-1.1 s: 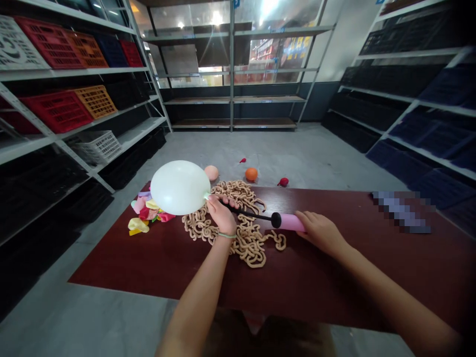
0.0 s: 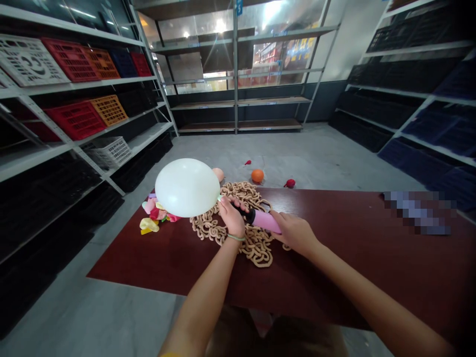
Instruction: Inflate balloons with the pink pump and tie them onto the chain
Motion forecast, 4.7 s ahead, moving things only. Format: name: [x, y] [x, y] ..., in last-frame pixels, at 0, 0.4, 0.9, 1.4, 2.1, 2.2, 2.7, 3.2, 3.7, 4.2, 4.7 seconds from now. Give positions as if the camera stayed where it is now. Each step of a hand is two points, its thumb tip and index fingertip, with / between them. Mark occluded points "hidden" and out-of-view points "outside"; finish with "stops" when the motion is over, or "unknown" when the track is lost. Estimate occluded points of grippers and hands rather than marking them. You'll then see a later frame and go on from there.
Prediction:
pink balloon pump: [262, 219] [282, 221] [274, 221] [256, 217] [253, 218] [252, 219] [275, 225] [281, 222] [252, 217] [267, 220] [277, 219]
white balloon: [187, 187] [185, 181] [181, 185] [178, 186] [179, 185] [180, 184] [179, 183] [178, 182] [177, 183] [175, 182] [196, 175]
left hand: [222, 196]/[230, 202] [213, 196]/[223, 201] [213, 194]/[222, 199] [211, 196]/[220, 201] [212, 195]/[221, 200] [214, 194]/[222, 200] [213, 194]/[222, 199] [212, 192]/[222, 198] [213, 194]/[222, 200] [210, 195]/[219, 200] [222, 190]/[230, 196]
right hand: [274, 229]/[272, 215] [292, 227]/[292, 214] [286, 228]/[285, 214] [267, 227]/[267, 210] [264, 230]/[264, 212] [264, 231]/[264, 213] [284, 233]/[284, 218] [291, 232]/[292, 216] [263, 227]/[265, 212] [277, 229]/[277, 213] [291, 230]/[292, 214]

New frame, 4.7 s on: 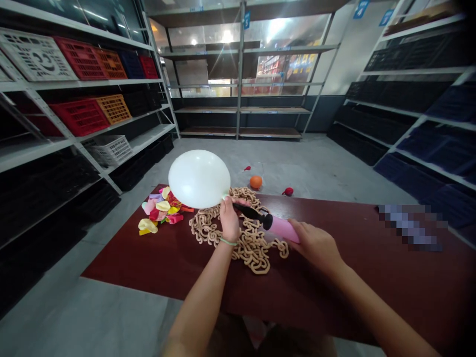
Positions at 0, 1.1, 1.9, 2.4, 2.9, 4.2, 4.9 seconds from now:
pink balloon pump: [277, 226] [248, 225] [255, 226] stops
white balloon: [199, 178] [236, 169] [259, 166] [269, 176] [288, 176] [214, 169] [250, 168]
short tan cord piece: hidden hidden hidden hidden hidden [265, 207] [282, 203]
left hand: [224, 195]/[232, 201] [237, 199]/[240, 212] [244, 207]/[243, 221] [247, 208]/[246, 221] [244, 202]/[244, 216] [225, 195]/[224, 196] [234, 199]/[233, 199]
right hand: [289, 238]/[291, 222] [269, 231]/[255, 219] [247, 206]/[229, 196] [253, 203]/[244, 200] [261, 201]/[254, 201] [265, 205]/[263, 206] [285, 194]/[285, 198]

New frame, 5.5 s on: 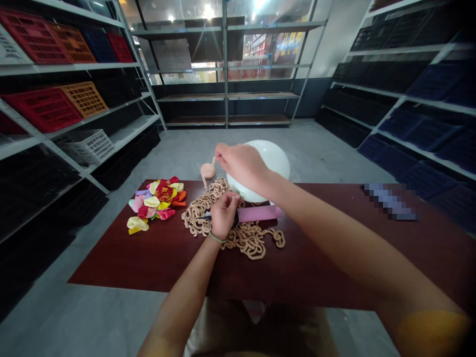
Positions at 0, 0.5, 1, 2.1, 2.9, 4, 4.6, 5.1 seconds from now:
white balloon: [260, 170] [262, 175] [265, 176] [262, 173] [246, 177] [266, 178] [255, 170] [258, 175]
short tan cord piece: [207, 172] [231, 190] [236, 198] [241, 195] [248, 195] [239, 193] [237, 201] [245, 196]
left hand: [237, 196]/[238, 197] [237, 196]/[239, 195] [235, 193]/[236, 195] [231, 190]/[229, 194] [241, 203]/[247, 193] [242, 195]/[243, 204] [231, 189]/[232, 195] [243, 195]/[241, 206]
right hand: [223, 159]/[223, 160] [238, 182]/[242, 186] [242, 187]/[243, 191] [253, 205]/[255, 208] [258, 188]/[258, 192] [241, 182]/[242, 186] [242, 209]/[242, 214] [256, 192]/[254, 193]

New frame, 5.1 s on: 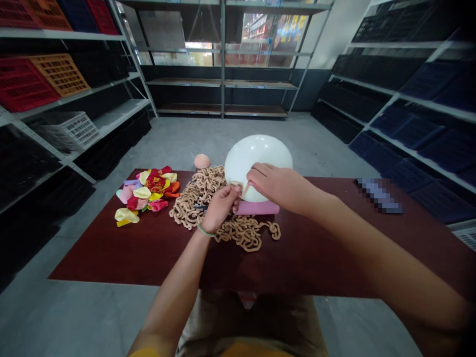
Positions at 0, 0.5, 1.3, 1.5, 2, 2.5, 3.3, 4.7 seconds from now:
white balloon: [259, 166] [276, 169] [259, 168] [249, 166] [253, 167] [260, 168] [251, 164] [257, 166]
short tan cord piece: [243, 187] [237, 190] [236, 187] [237, 184] [235, 183] [235, 184] [227, 184] [237, 193]
left hand: [242, 186]/[239, 198] [248, 196]/[242, 209] [238, 186]/[244, 196] [236, 186]/[242, 193] [236, 187]/[237, 191] [237, 188]/[234, 192] [230, 185]/[228, 186] [236, 191]/[236, 189]
right hand: [256, 184]/[253, 185] [241, 187]/[249, 192] [244, 183]/[244, 186] [247, 182]/[249, 183] [246, 194]/[248, 195] [245, 184]/[243, 187] [235, 184]/[236, 185] [246, 182]/[246, 186]

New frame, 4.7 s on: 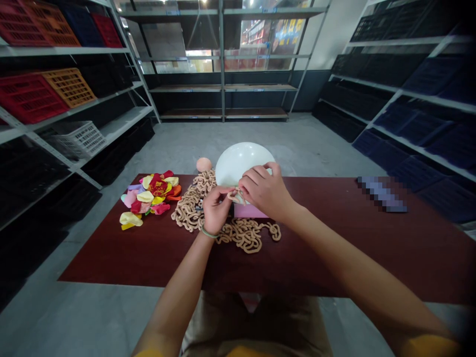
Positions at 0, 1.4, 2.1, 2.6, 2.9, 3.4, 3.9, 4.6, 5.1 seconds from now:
pink balloon pump: [246, 211] [246, 211] [246, 211] [246, 211] [239, 211] [239, 210] [239, 210] [239, 208] [244, 199]
white balloon: [245, 170] [253, 142] [224, 148] stops
short tan cord piece: [235, 195] [248, 191] [259, 136] hidden hidden hidden hidden hidden hidden
orange balloon: [176, 191] [176, 191] [176, 191] [176, 191] [176, 191] [176, 191] [176, 190] [179, 184] [193, 176]
left hand: [234, 194]/[235, 191] [247, 195]/[245, 192] [248, 163]/[243, 154] [217, 176]/[219, 174] [196, 198]/[198, 193] [158, 215]/[161, 209] [175, 202]/[180, 197] [177, 185]/[179, 182] [188, 174]/[186, 171]
right hand: [244, 184]/[244, 188] [276, 190]/[280, 171] [287, 158]/[276, 150] [258, 186]/[251, 184] [249, 207]/[243, 202] [246, 215]/[240, 202] [246, 214]/[241, 201] [247, 213]/[241, 199] [250, 207]/[248, 189]

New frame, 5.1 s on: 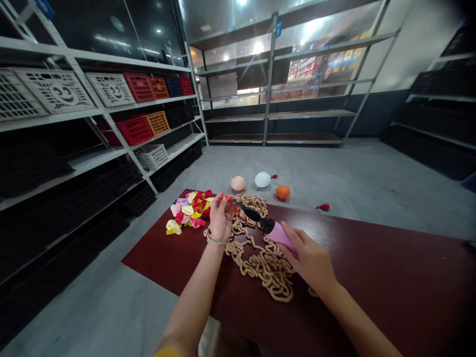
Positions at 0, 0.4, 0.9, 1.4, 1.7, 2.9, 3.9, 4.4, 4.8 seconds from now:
pink balloon pump: [277, 232] [272, 234] [272, 234] [268, 235] [265, 237] [269, 233] [262, 235] [258, 237] [262, 239]
orange balloon: [228, 199] [224, 202] [231, 203] [231, 204] [227, 205] [233, 180] [223, 170] [244, 181] [216, 169]
left hand: [225, 198]/[224, 194] [223, 202]/[221, 197] [234, 205]/[229, 198] [233, 205]/[235, 208] [229, 205]/[236, 202] [245, 192]/[249, 202] [230, 174]/[234, 184] [240, 188]/[242, 198] [231, 179]/[234, 189]
right hand: [283, 243]/[282, 222] [279, 246]/[278, 224] [278, 246]/[277, 225] [276, 248]/[277, 227] [273, 251]/[273, 228] [274, 248]/[277, 227] [270, 253]/[270, 229] [267, 254]/[267, 234] [269, 255]/[267, 236]

